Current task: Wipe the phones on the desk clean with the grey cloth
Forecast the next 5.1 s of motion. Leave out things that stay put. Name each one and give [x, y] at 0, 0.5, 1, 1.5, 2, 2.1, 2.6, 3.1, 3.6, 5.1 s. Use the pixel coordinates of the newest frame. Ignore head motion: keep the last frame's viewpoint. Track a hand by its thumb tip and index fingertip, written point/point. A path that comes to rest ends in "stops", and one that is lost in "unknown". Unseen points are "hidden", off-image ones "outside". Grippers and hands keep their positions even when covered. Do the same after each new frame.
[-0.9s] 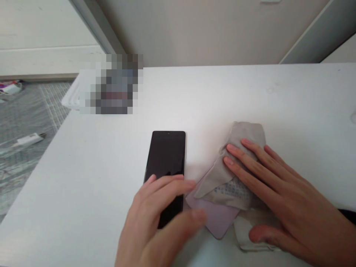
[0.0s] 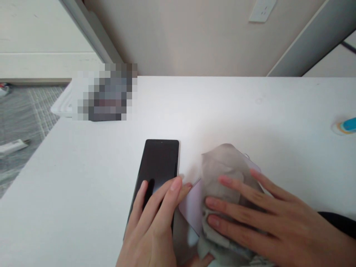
grey cloth: [228, 197] [235, 174] [239, 174] [246, 187] [243, 172] [233, 180] [227, 187] [230, 178] [235, 167] [238, 178]
lilac phone: [214, 202] [216, 201] [214, 197] [218, 198] [217, 196] [209, 200] [203, 200] [209, 200] [215, 199] [212, 199]
left hand: [211, 237]/[183, 177] [209, 236]/[179, 177] [213, 235]/[184, 182] [215, 238]/[184, 182] [214, 235]/[181, 177] [213, 233]/[185, 182] [212, 236]/[184, 180] [207, 231]/[184, 188] stops
right hand: [248, 266]/[215, 209] [244, 241]/[223, 172] [247, 240]/[230, 169] [249, 257]/[227, 187] [250, 223]/[235, 173] [238, 249]/[219, 184] [237, 248]/[216, 183] [234, 228]/[219, 172] [231, 209]/[222, 162] [226, 235]/[218, 170]

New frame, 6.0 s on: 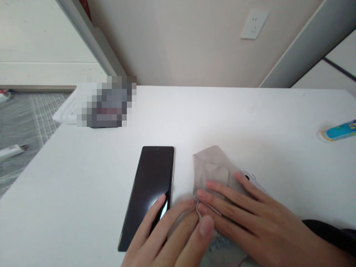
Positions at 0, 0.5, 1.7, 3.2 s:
grey cloth: [218, 194] [231, 196] [206, 207] [214, 211]
lilac phone: [249, 181] [209, 220] [235, 194] [230, 188]
left hand: [196, 246]/[205, 225] [200, 252]/[184, 202] [204, 260]/[185, 201] [216, 264]/[186, 185]
right hand: outside/[202, 209] [248, 250]/[219, 207] outside/[195, 248] outside/[225, 254]

